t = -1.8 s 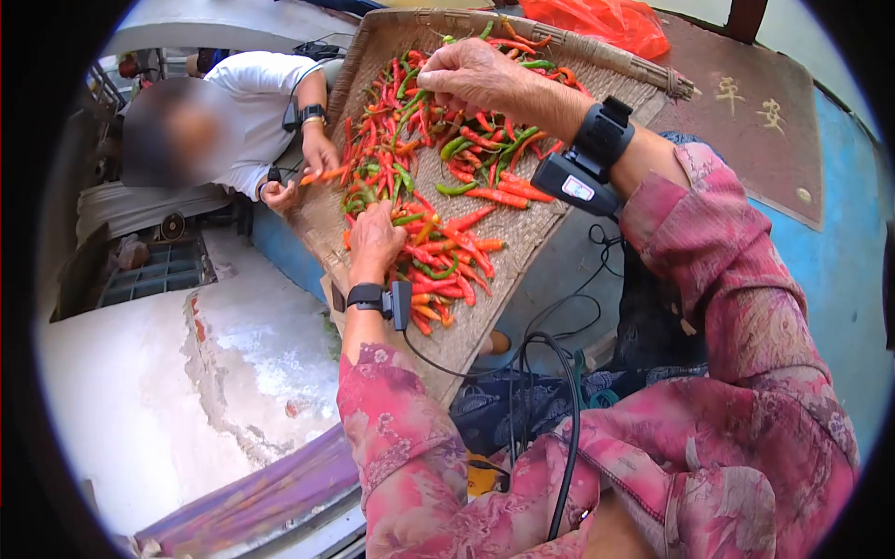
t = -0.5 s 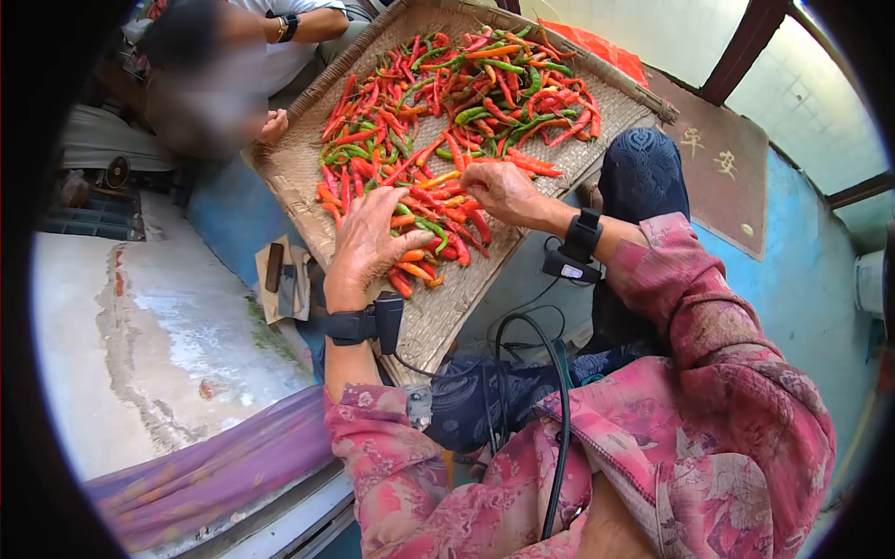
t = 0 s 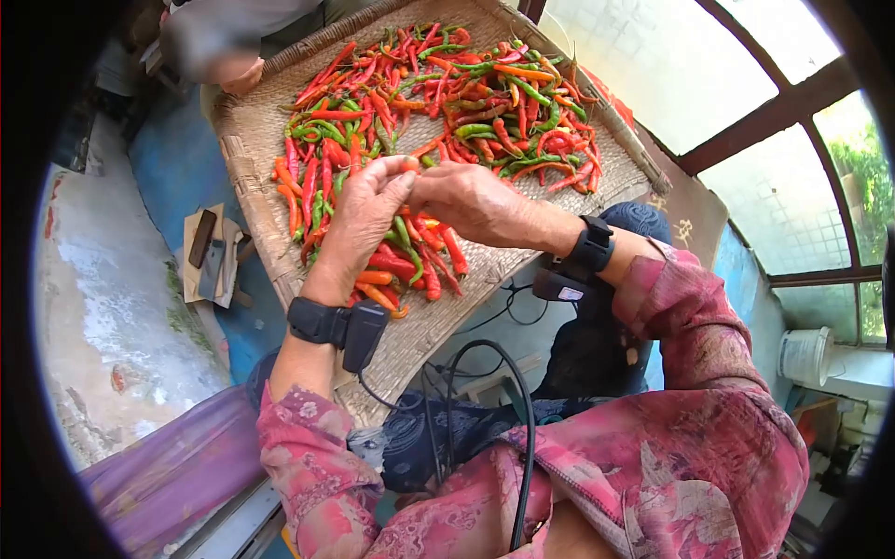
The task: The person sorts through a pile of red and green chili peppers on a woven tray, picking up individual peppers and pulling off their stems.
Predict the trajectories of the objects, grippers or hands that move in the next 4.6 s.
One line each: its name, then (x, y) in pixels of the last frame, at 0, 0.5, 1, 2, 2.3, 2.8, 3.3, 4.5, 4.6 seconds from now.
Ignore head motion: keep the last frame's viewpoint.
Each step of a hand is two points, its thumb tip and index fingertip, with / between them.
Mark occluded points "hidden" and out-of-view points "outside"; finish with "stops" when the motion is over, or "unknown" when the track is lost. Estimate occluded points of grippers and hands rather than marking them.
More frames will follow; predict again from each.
left hand: (411, 173)/(417, 168) (419, 186)/(418, 176) (394, 188)/(401, 185) (398, 191)/(403, 184) (392, 185)/(397, 178) (420, 197)/(415, 181) (381, 174)/(392, 172) (391, 192)/(398, 179) (395, 194)/(402, 182)
right hand: (424, 211)/(414, 208) (423, 166)/(426, 165) (460, 115)/(459, 98) (465, 145)/(475, 126) (448, 228)/(459, 212) (424, 176)/(436, 182) (461, 164)/(465, 143) (455, 180)/(460, 148) (441, 219)/(453, 186)

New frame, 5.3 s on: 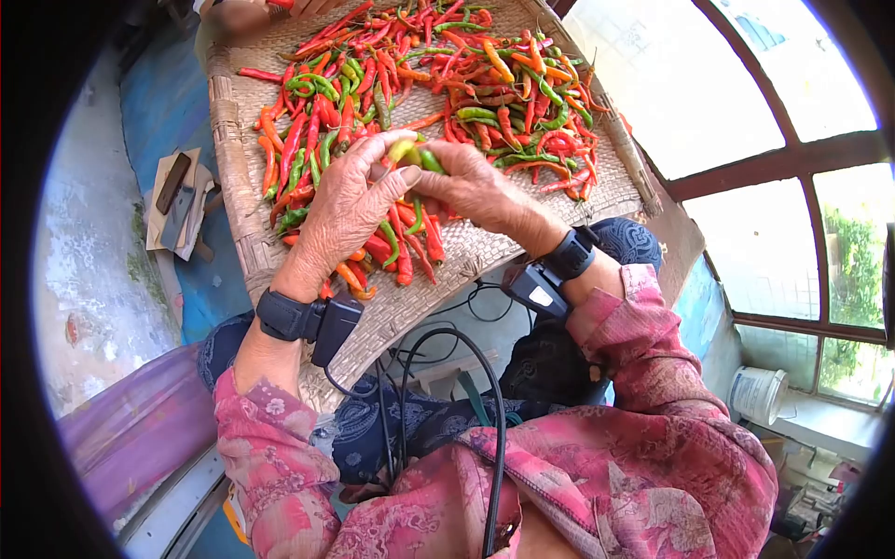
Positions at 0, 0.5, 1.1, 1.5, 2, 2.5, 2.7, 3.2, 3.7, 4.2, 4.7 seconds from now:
curved yellow-green chili: (401, 151) (361, 142) (395, 167) (383, 164) (395, 181) (400, 203) (408, 221) hidden hidden hidden hidden
red chili: (428, 203) (422, 159) (396, 144) (400, 148) (409, 148) hidden hidden hidden hidden hidden hidden
straight red chili: hidden hidden hidden hidden hidden hidden hidden hidden (442, 142) (435, 212) (529, 92)
left hand: (415, 166)/(412, 139) (382, 139)/(384, 144) (418, 182)/(407, 167) (402, 162)/(396, 164) (406, 161)/(405, 157) (410, 156)/(413, 179) (427, 177)/(418, 195) (383, 139)/(398, 146) (397, 148)/(406, 153) (431, 186)/(429, 185) (420, 172)/(423, 174)
right hand: (404, 175)/(400, 178) (416, 144)/(402, 131) (417, 141)/(401, 137) (469, 87)/(480, 66) (403, 162)/(412, 181) (433, 123)/(422, 115) (408, 165)/(413, 158) (443, 165)/(463, 151) (447, 167)/(457, 162) (425, 170)/(438, 177) (487, 124)/(494, 118)

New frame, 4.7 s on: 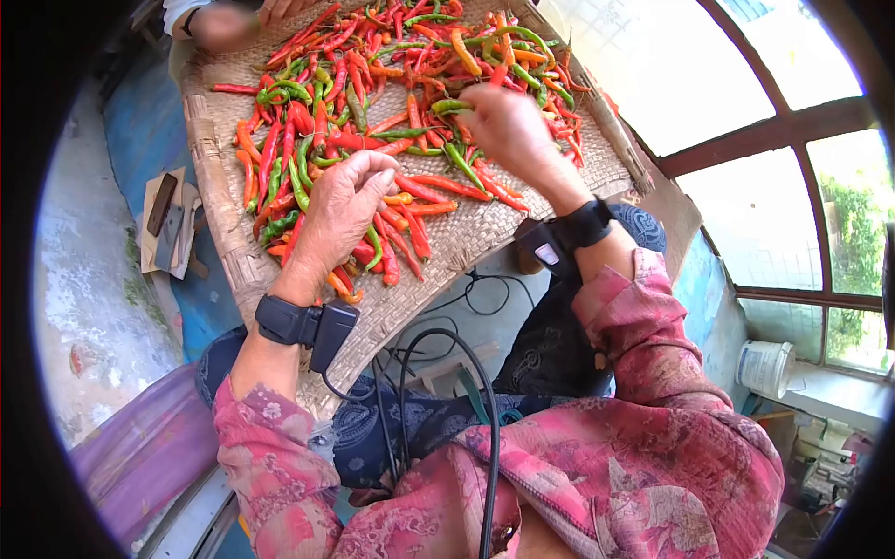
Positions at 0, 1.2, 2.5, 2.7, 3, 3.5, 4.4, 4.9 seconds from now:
straight red chili: (498, 77) (466, 116) stops
long green chili: (401, 133) (447, 214) (498, 141) hidden hidden hidden hidden hidden
short orange-red chili: hidden (397, 169) (408, 184) (403, 196) (477, 95) (491, 107) hidden hidden
long orange-red chili: hidden hidden hidden hidden hidden hidden (403, 129) (372, 136)
left hand: (393, 170)/(398, 171) (401, 187)/(398, 154) (397, 183)/(397, 178) (396, 182)/(396, 177) (396, 184)/(395, 177) (406, 210)/(403, 205) (368, 144)/(388, 147) (333, 145)/(335, 144)
right hand: (461, 114)/(468, 107) (426, 182)/(422, 175) (438, 213)/(422, 207) (422, 220)/(410, 211) (458, 115)/(472, 92) (417, 148)/(392, 116) (398, 146)/(401, 158) (457, 79)/(457, 66)

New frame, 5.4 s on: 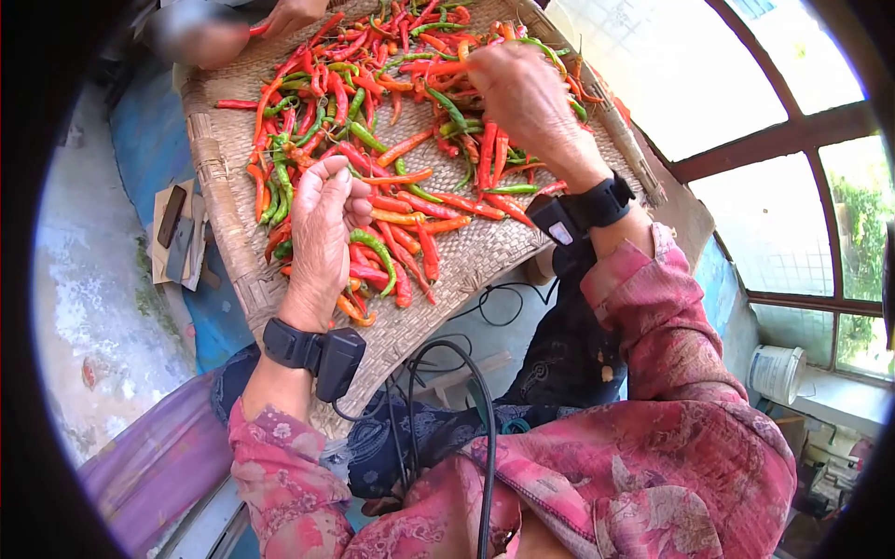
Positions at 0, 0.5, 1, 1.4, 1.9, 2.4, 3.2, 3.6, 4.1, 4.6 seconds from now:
long orange-red chili: (436, 67) (472, 78) stops
light green chili: (368, 137) (368, 137) (368, 137) (368, 137) (368, 137) (352, 158) (422, 144) hidden hidden hidden
tapered orange chili: (404, 147) (404, 147) (404, 147) (404, 147) (388, 162) (397, 156) (432, 152) (426, 124) stops
left hand: (342, 170)/(347, 162) (323, 165)/(331, 156) (321, 159)/(326, 149) (326, 158)/(334, 149) (318, 156)/(327, 148) (363, 166)/(368, 164) (366, 166)/(382, 163) (305, 150)/(320, 141) (311, 146)/(327, 141) (385, 185)/(380, 170)
right hand: (476, 72)/(473, 59) (416, 183)/(420, 176) (473, 58)/(484, 47) (405, 151)/(389, 134) (390, 178)/(394, 166) (387, 164)/(390, 173) (412, 105)/(426, 117) (390, 173)/(385, 156) (385, 171)/(385, 164) (379, 166)/(386, 157)

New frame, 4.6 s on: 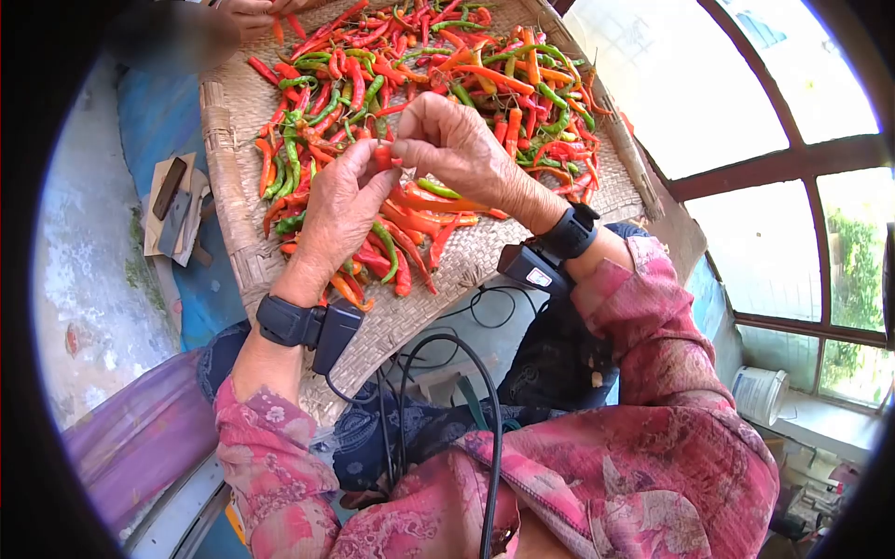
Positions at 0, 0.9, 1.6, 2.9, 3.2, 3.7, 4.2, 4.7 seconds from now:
plump red-orange chili: hidden hidden (432, 155) (469, 57) (480, 55) stops
long orange-yellow chili: (442, 204) (442, 204) (442, 204) (442, 204) (442, 204) (445, 143) (374, 156) (430, 195)
left hand: (399, 170)/(394, 155) (399, 172)/(401, 160) (398, 167)/(387, 147) (415, 171)/(402, 137) (410, 168)/(406, 144) (404, 166)/(404, 150) (400, 157)/(414, 157) (404, 170)/(403, 151)
right hand: (397, 149)/(404, 142) (469, 116)/(470, 112) (423, 141)/(437, 119) (532, 49)/(534, 49) (447, 211)/(446, 174) (444, 163)/(452, 158) (406, 201)/(416, 187) (427, 100)/(436, 108)

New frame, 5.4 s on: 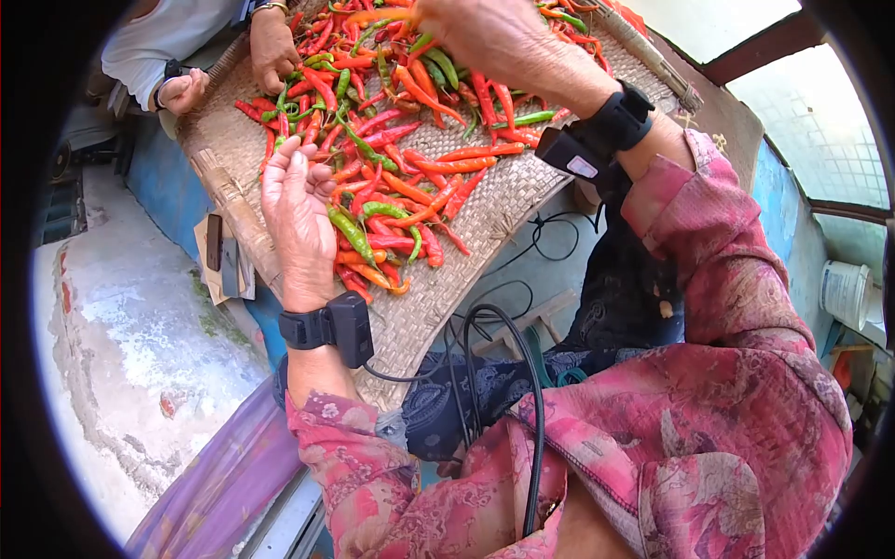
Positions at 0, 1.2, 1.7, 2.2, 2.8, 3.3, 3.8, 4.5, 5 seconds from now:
large red chili: hidden hidden hidden hidden hidden (418, 137) (379, 135) (372, 149) (385, 111)
olive green chili: hidden hidden hidden hidden hidden (397, 132) (375, 154) (406, 135) hidden
left hand: (295, 156)/(296, 141) (339, 146)/(322, 130) (322, 146)/(327, 133) (338, 142)/(341, 132) (334, 141)/(332, 130) (390, 148)/(372, 125) (393, 149)/(387, 134) (380, 146)/(374, 138) (356, 140)/(373, 138)
right hand: (441, 15)/(448, 2) (438, 42)/(437, 32) (402, 174)/(414, 152) (396, 128)/(414, 120) (392, 160)/(358, 129) (395, 140)/(399, 126) (388, 150)/(412, 162) (374, 90)/(392, 89) (369, 62)/(382, 62)

